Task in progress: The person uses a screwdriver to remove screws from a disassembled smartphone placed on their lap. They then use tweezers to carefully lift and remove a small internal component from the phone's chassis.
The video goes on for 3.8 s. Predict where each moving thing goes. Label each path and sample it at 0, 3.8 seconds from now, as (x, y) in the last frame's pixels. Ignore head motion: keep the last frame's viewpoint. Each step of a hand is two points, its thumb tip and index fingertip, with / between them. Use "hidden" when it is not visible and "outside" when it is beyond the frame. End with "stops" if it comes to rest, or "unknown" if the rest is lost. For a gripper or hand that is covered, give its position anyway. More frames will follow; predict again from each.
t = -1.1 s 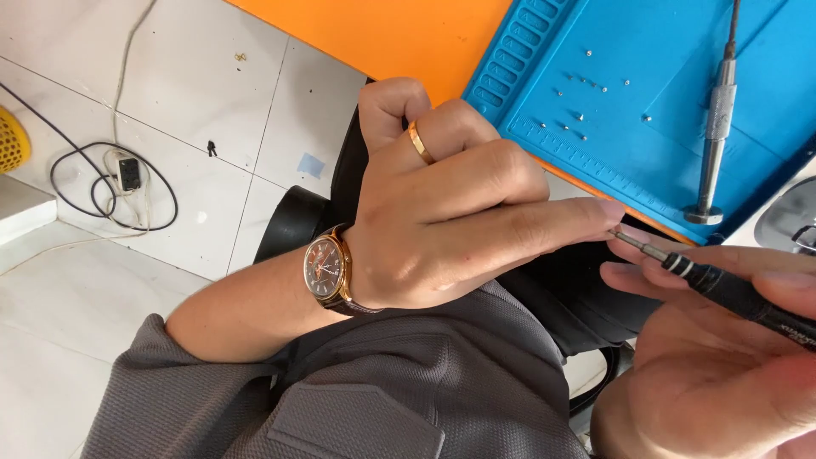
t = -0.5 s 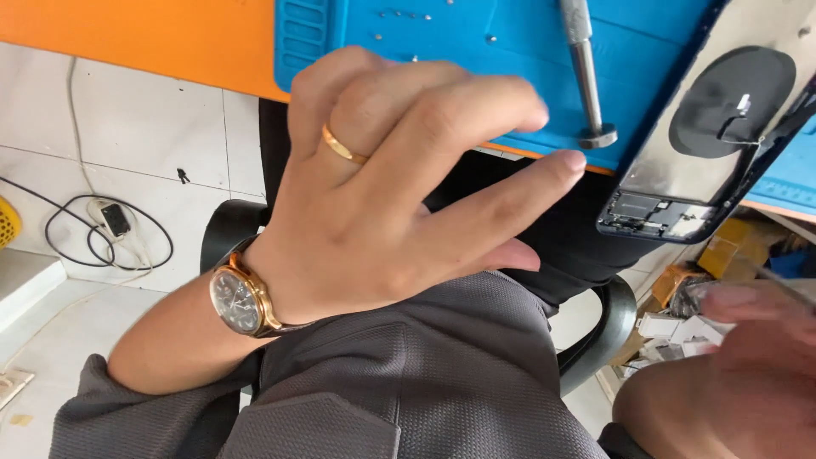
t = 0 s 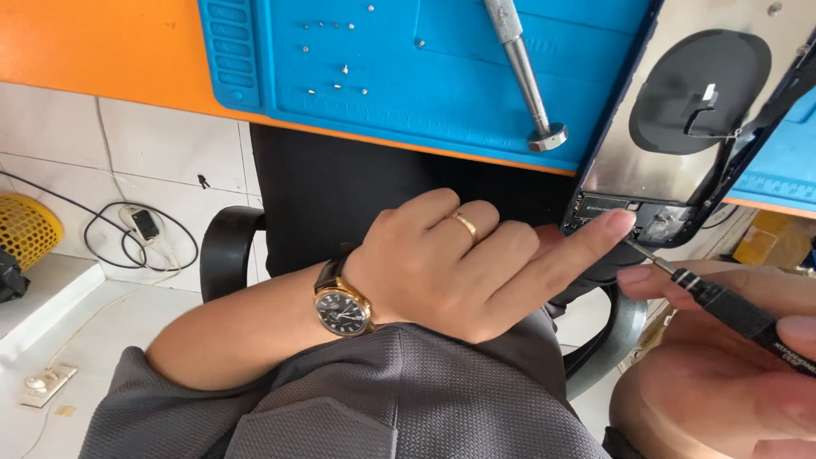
left hand: (557, 229)/(624, 215) (460, 276)/(425, 259)
right hand: outside/(776, 310) outside

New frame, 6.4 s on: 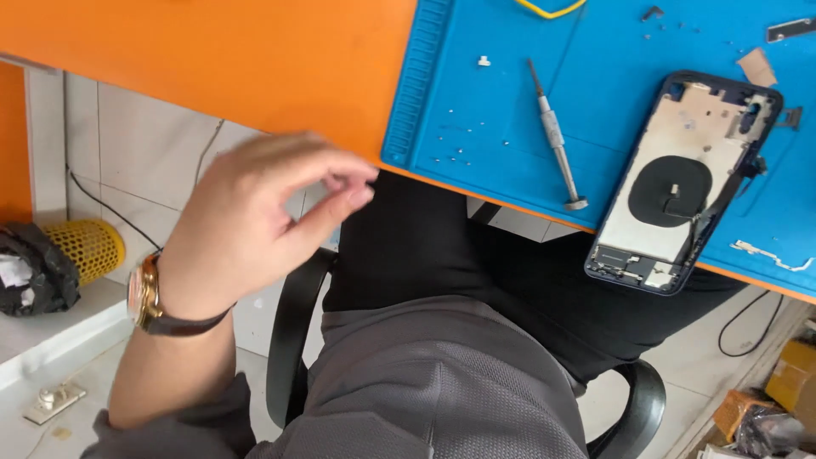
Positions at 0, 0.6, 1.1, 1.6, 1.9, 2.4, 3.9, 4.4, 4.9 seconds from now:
small black phone component: (757, 166) (757, 166) (760, 164) (613, 277) (598, 269) (598, 270) (588, 276) (582, 275) (582, 273)
left hand: (371, 190)/(371, 186) (527, 26)/(530, 16) (599, 347)/(572, 341) (574, 266)/(589, 287) (562, 246)/(588, 279) (572, 257)/(579, 282) (570, 257)/(562, 291) (567, 256)/(558, 292) (567, 255)/(547, 293)

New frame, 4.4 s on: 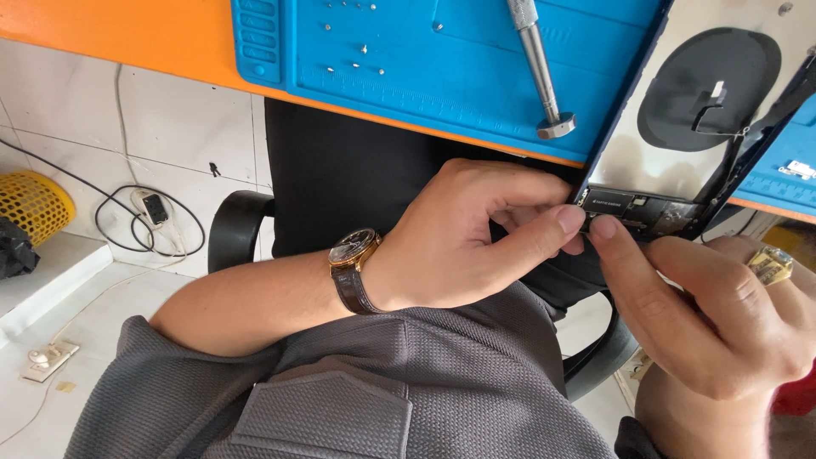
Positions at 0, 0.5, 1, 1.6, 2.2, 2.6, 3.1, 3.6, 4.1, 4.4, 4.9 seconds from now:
silver precision screwdriver: (524, 18) (524, 18) (524, 18) (524, 18) (524, 18) (762, 132) (487, 111) (456, 92) (443, 172) (459, 173) (448, 177)
tiny silver screw: (329, 68) (329, 68) (329, 68) (329, 68) (329, 68) (329, 68) (329, 68) (432, 44) (434, 134) (440, 137) (441, 140)
left hand: (577, 215)/(560, 255) (578, 214)/(545, 259) (504, 204)/(520, 199) (445, 146)/(441, 140) (469, 150)/(471, 122) (460, 159)/(461, 124) (452, 161)/(450, 126) (399, 149)/(392, 155) (397, 148)/(387, 118) stops
right hand: (612, 225)/(594, 235) (609, 237)/(591, 252) outside outside (658, 14)/outside (759, 160)/(815, 107) (473, 111)/(548, 79) (449, 75)/(517, 51) (448, 151)/(520, 142) (467, 156)/(532, 144) (447, 163)/(524, 152)

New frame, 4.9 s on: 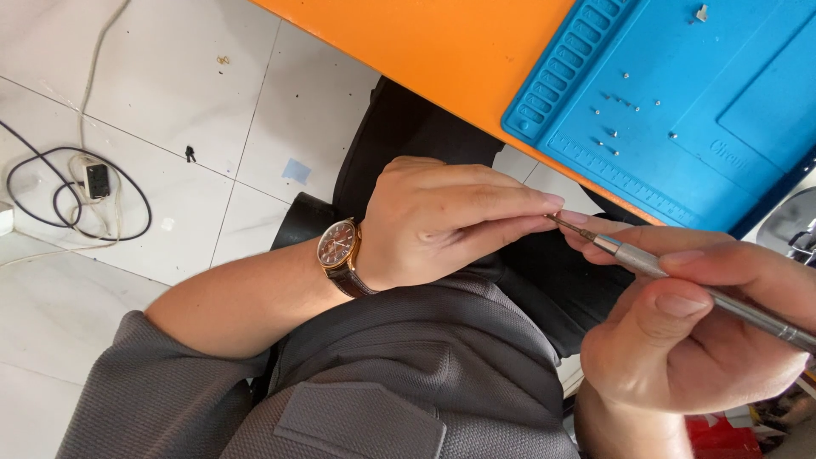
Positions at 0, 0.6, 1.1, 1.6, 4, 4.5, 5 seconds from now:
silver precision screwdriver: (682, 280) outside outside outside (815, 270) (700, 139) (694, 154)
tiny silver screw: (551, 217) (704, 290) hidden hidden hidden hidden hidden
left hand: (540, 221)/(555, 202) (611, 247)/(604, 251) (731, 236)/(663, 279) (733, 235)/(651, 278) (666, 222)/(648, 260) (628, 217)/(634, 252) (616, 212)/(603, 236)
right hand: (687, 272)/(692, 262) outside outside outside/(791, 323) (737, 446)/(740, 331) (701, 126)/(692, 124) (708, 140)/(691, 142)

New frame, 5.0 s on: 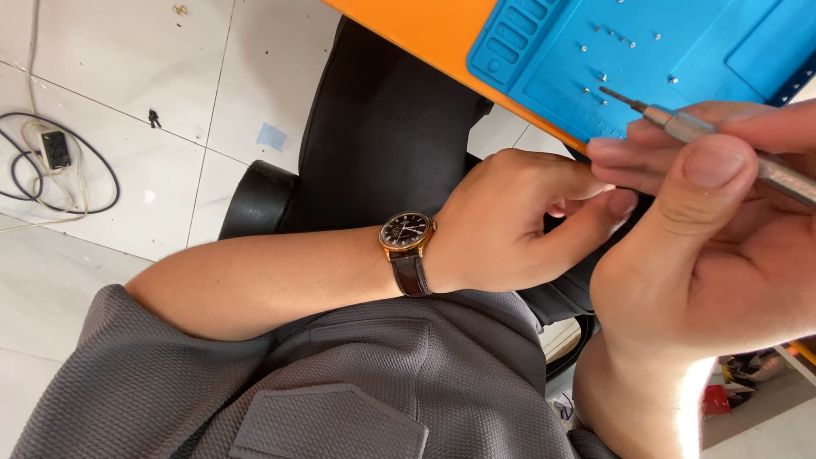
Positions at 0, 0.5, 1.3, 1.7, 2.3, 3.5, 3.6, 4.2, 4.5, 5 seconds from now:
silver precision screwdriver: (733, 150) (758, 181) outside outside outside (768, 313) (763, 313) (742, 304) (730, 303) (735, 300)
tiny silver screw: (587, 89) (625, 118) (672, 241) (671, 239) (714, 284) hidden hidden hidden hidden hidden
left hand: (617, 203)/(599, 226) (600, 267)/(573, 238) (679, 255)/(713, 231) (672, 245)/(705, 226) (671, 288)/(618, 252) (657, 264)/(705, 219) (657, 261)/(700, 217) (656, 257)/(705, 210) stops
right hand: (742, 125)/(711, 122) (764, 194)/(720, 181) outside/(712, 265) outside/(704, 276) outside/(742, 319) (747, 295)/(757, 297) (731, 293)/(741, 300) (688, 334)/(735, 315) (684, 343)/(730, 322) (687, 320)/(744, 329)

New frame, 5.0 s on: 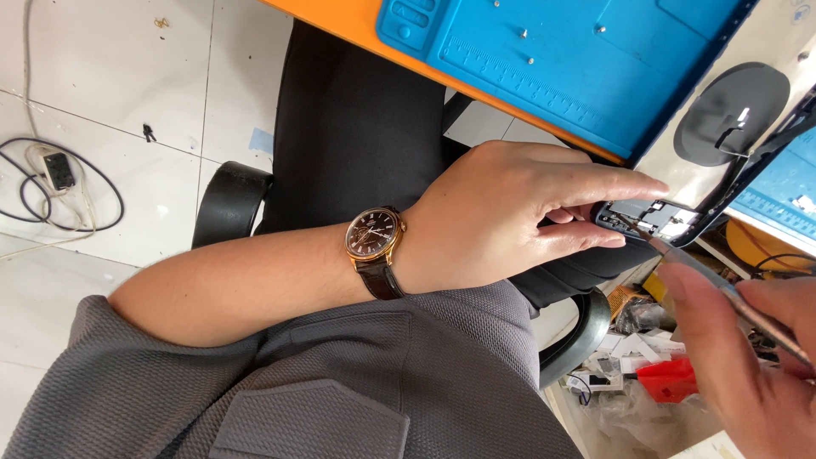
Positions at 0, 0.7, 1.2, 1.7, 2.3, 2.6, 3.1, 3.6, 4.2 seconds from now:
silver precision screwdriver: (711, 278) (755, 120) (682, 106) (793, 268) (791, 286) (793, 282) (785, 325) (780, 322) (736, 295)
tiny silver screw: (523, 33) (523, 33) (532, 67) (629, 221) (622, 229) (624, 223) hidden hidden hidden
left hand: (619, 242)/(660, 194) (592, 356)/(568, 264) (579, 377)/(538, 299) (634, 248)/(644, 174) (613, 234)/(639, 213) (628, 241)/(647, 188) (669, 224)/(683, 198) (679, 221)/(658, 209) (672, 231)/(679, 182)
right hand: (664, 302)/(723, 307) outside/(740, 134) (775, 151)/(702, 123) outside/(705, 250) outside/(695, 272) outside/(700, 269) outside/(803, 324) (793, 319)/(786, 305) (691, 320)/(728, 287)

